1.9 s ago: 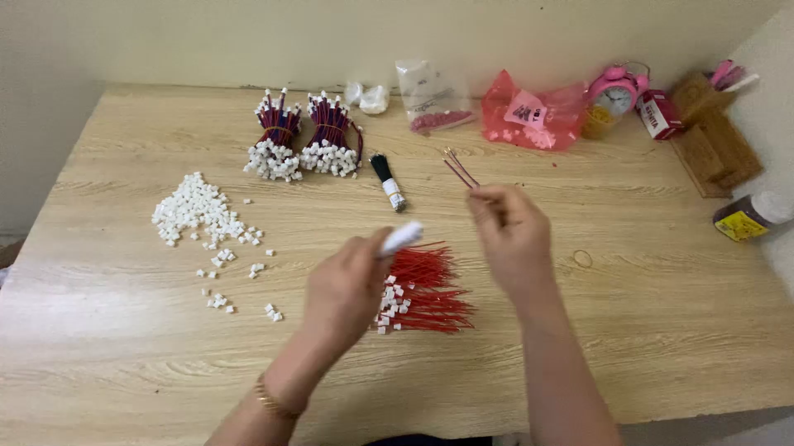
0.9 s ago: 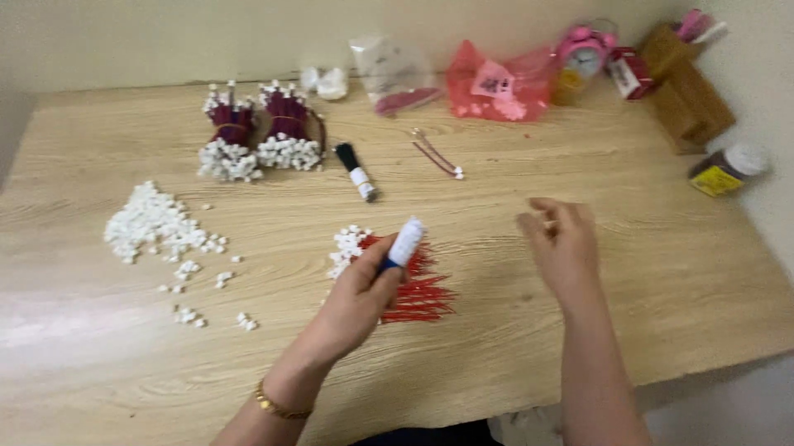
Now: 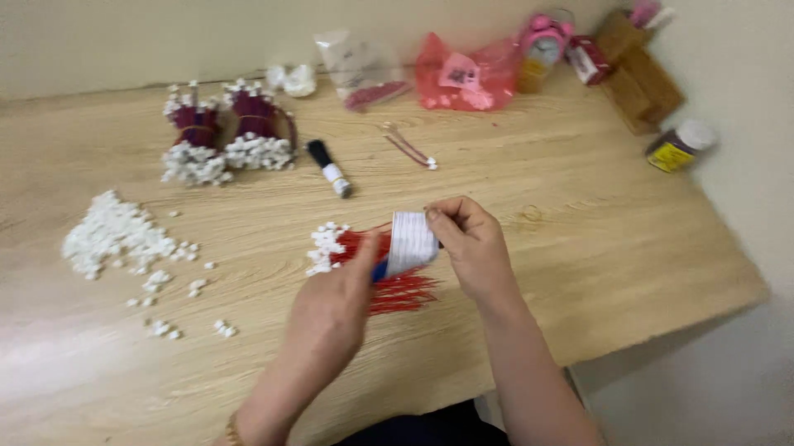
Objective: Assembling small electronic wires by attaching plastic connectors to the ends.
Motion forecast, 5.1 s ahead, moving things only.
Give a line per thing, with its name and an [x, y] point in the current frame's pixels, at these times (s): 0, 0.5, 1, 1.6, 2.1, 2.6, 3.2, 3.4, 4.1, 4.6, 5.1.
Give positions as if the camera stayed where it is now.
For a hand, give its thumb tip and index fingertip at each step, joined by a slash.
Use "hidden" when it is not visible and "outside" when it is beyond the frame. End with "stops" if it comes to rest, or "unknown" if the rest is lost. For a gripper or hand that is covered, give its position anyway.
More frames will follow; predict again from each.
large bundle of blue wires: [382, 269] [369, 263] [422, 279] [458, 221] [485, 224] [466, 220] [461, 217] [467, 219] [482, 223] stops
white paper wrapper: [412, 242] [652, 262] hidden hidden hidden hidden hidden hidden hidden hidden hidden
black wire bundle with white wrap: [329, 167] [329, 167] [329, 167] [329, 167] [329, 167] [329, 167] [363, 148] [347, 148] [342, 154] stops
pile of red wires with white connectors: [385, 280] [385, 280] [385, 280] [385, 280] [386, 265] [369, 246] [368, 243] [368, 243] [375, 205] [356, 202] [356, 202]
small bunch of blue wires: hidden hidden hidden hidden hidden hidden hidden hidden [494, 176] [405, 214] [391, 213]
left hand: [358, 295]/[372, 234] [361, 288]/[350, 223] [387, 300]/[409, 242] [360, 241]/[352, 194] [383, 336]/[376, 260] [362, 250]/[359, 210] [367, 159]/[363, 149] [376, 188]/[381, 166] [369, 254]/[366, 198] [352, 233]/[349, 217] [347, 227]/[352, 211]
right hand: [431, 213]/[429, 211] [684, 256]/[686, 255] [494, 302]/[487, 286] [464, 235]/[470, 225] [482, 239]/[493, 216] [460, 229]/[466, 209] [463, 218]/[464, 210] [468, 213]/[469, 208] [497, 182]/[493, 173] [410, 222]/[401, 216] [392, 216]/[386, 219]

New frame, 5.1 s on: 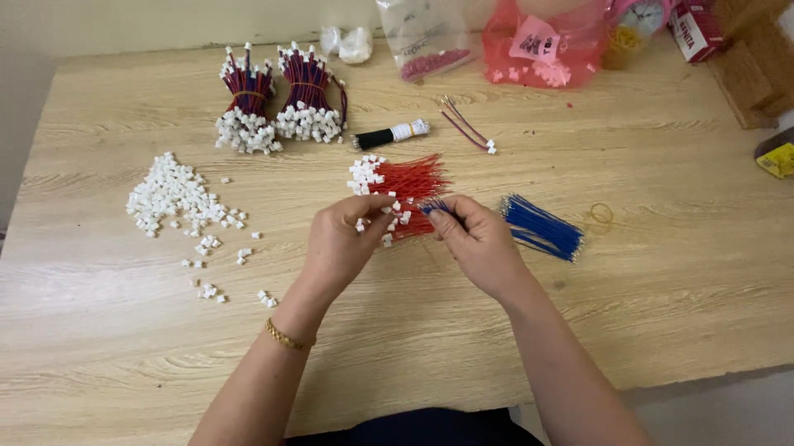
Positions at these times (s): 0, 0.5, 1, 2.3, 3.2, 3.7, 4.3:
small bunch of blue wires: [435, 208] [439, 223] [447, 223] [432, 243] [413, 251] [466, 209] [458, 222]
red wire lead with white connector: [396, 207] [406, 218] [403, 229] [395, 247] [394, 250] [403, 283] [403, 283]
left hand: [387, 218]/[394, 201] [399, 230]/[406, 213] [402, 233]/[407, 224] [387, 231]/[403, 227] [389, 244]/[400, 239] [381, 216]/[383, 206] [387, 198]/[392, 192]
right hand: [437, 212]/[429, 214] [426, 227]/[419, 225] [426, 233]/[426, 222] [412, 244]/[418, 240] [399, 256]/[404, 248] [459, 211]/[448, 215] [440, 221]/[440, 226]

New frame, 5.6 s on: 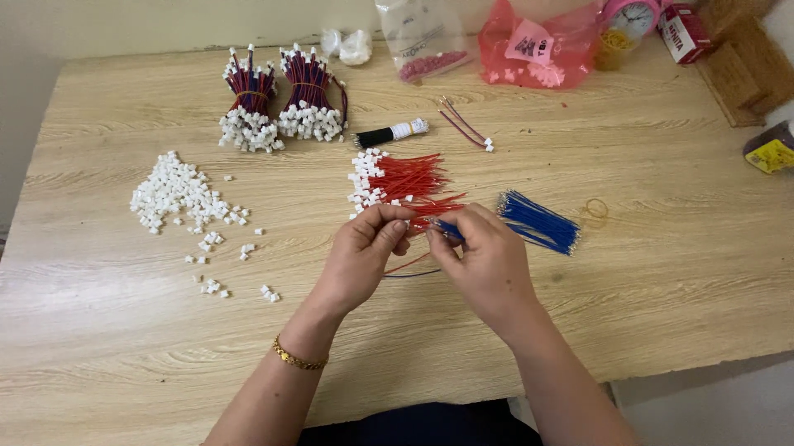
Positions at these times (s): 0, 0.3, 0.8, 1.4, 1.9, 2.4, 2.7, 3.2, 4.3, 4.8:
small bunch of blue wires: [448, 229] [447, 230] [446, 227] [427, 255] [473, 217] [440, 237] [437, 243] [438, 240] [429, 244] [426, 253]
red wire lead with white connector: [417, 223] [416, 228] [416, 231] [406, 258] [410, 270] stops
red wire lead with white connector: hidden hidden hidden hidden hidden [364, 228] [404, 238] [408, 240] [407, 246] [407, 254]
left hand: [402, 224]/[412, 215] [403, 225]/[413, 218] [405, 231]/[412, 220] [397, 264]/[404, 254] [352, 239]/[349, 225] [355, 239]/[356, 227] [398, 251]/[401, 237] [399, 243]/[403, 235] [396, 243]/[403, 235] [400, 251]/[406, 244]
right hand: [433, 232]/[436, 227] [431, 231]/[436, 227] [430, 235]/[436, 232] [412, 264]/[414, 260] [469, 225]/[458, 229] [423, 242]/[422, 240] [417, 243]/[415, 243] [413, 249]/[414, 242] [417, 250]/[423, 247] [409, 263]/[414, 257]

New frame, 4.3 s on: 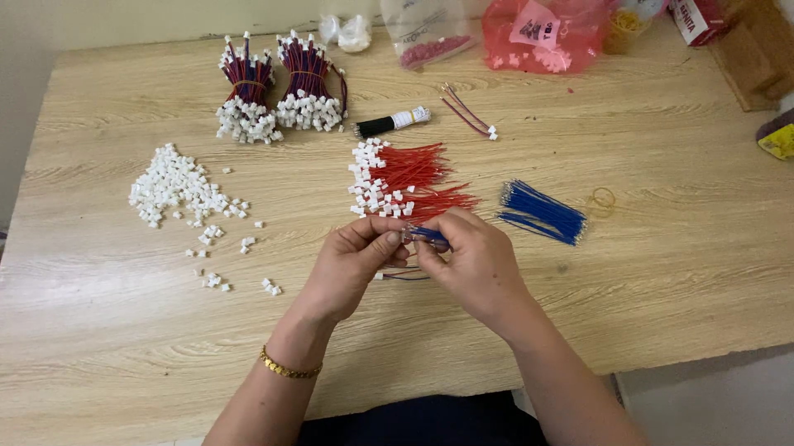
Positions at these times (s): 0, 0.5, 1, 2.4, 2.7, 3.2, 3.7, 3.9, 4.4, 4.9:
small bunch of blue wires: [429, 235] [427, 244] [428, 248] [473, 208] [473, 210] [459, 227] [446, 229] [450, 233] [448, 234] [442, 235]
red wire lead with white connector: [408, 237] [408, 244] [408, 247] [433, 275] stops
red wire lead with white connector: hidden hidden hidden [422, 183] [434, 181] [427, 221] [414, 230] [440, 274] [424, 249] [414, 236]
left hand: [396, 234]/[403, 226] [400, 242]/[406, 235] [404, 250]/[409, 244] [408, 185]/[406, 184] [416, 188]/[414, 184] [421, 220]/[426, 212] [401, 220]/[413, 215] [393, 218]/[410, 213] [401, 224]/[416, 222] [399, 225]/[414, 224]
right hand: [418, 241]/[424, 238] [410, 255]/[415, 248] [414, 253]/[420, 254] [456, 209]/[455, 213] [453, 207]/[453, 207] [430, 226]/[431, 225] [420, 228]/[421, 229] [422, 232]/[424, 233] [426, 236]/[433, 236] [424, 238]/[430, 237]

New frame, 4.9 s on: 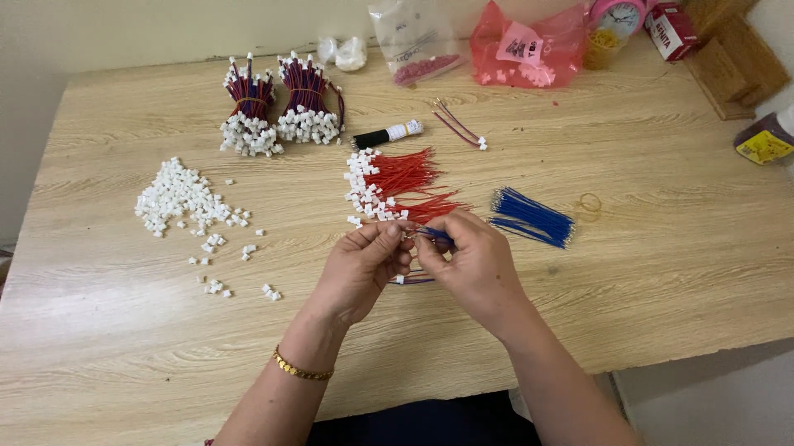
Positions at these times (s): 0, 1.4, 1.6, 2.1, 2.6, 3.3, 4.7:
small bunch of blue wires: [435, 234] [431, 243] [428, 243] [424, 248] [450, 225] [443, 217] [435, 236]
red wire lead with white connector: [409, 235] [411, 244] [407, 245] [406, 249] [414, 258] [402, 266] [402, 266]
red wire lead with white connector: hidden hidden hidden hidden hidden [378, 202] [407, 235]
left hand: [396, 228]/[410, 227] [404, 240]/[413, 239] [397, 244]/[406, 241] [400, 247]/[407, 247] [388, 263]/[392, 257] [372, 206]/[370, 197] [392, 235]/[401, 226]
right hand: [419, 238]/[424, 236] [417, 245]/[424, 248] [416, 252]/[418, 250] [407, 254]/[408, 251] [441, 226]/[426, 237] [422, 221]/[423, 220] [418, 241]/[421, 238]

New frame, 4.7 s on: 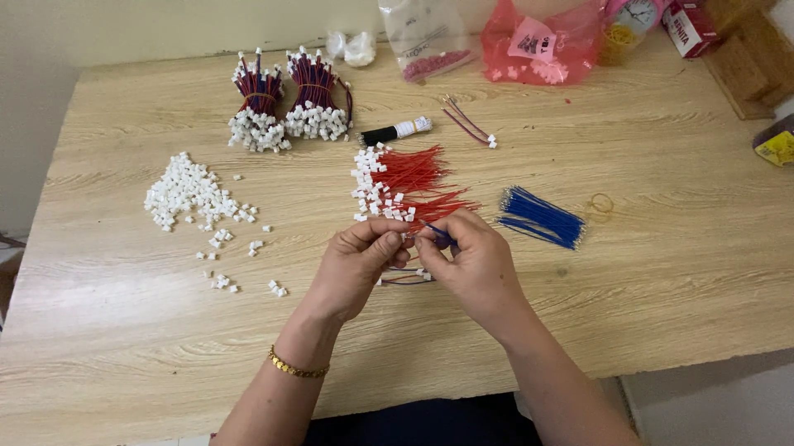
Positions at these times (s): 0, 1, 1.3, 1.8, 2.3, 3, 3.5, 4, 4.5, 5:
small bunch of blue wires: [440, 235] [512, 226] [488, 208] [485, 205] [464, 224] [453, 234] [444, 234] [436, 233] [466, 224] [468, 225]
red wire lead with white connector: [412, 234] [422, 260] stops
red wire lead with white connector: hidden hidden hidden [421, 206] [427, 212] [407, 231] [410, 236] [415, 236] [428, 283] [423, 299]
left hand: [397, 234]/[406, 225] [398, 275]/[403, 278] [387, 231]/[389, 223] [416, 223]/[415, 212] [417, 219]/[424, 212] [400, 234]/[406, 218] [398, 237]/[405, 227] [407, 241]/[414, 229] [393, 281]/[397, 273] [413, 211]/[409, 202]
right hand: [422, 240]/[426, 238] [517, 205]/[501, 202] [483, 210]/[471, 212] [480, 214]/[467, 210] [449, 227]/[449, 225] [424, 236]/[424, 233] [423, 239]/[424, 238] [423, 238]/[429, 240] [457, 225]/[442, 236] [459, 226]/[455, 230]

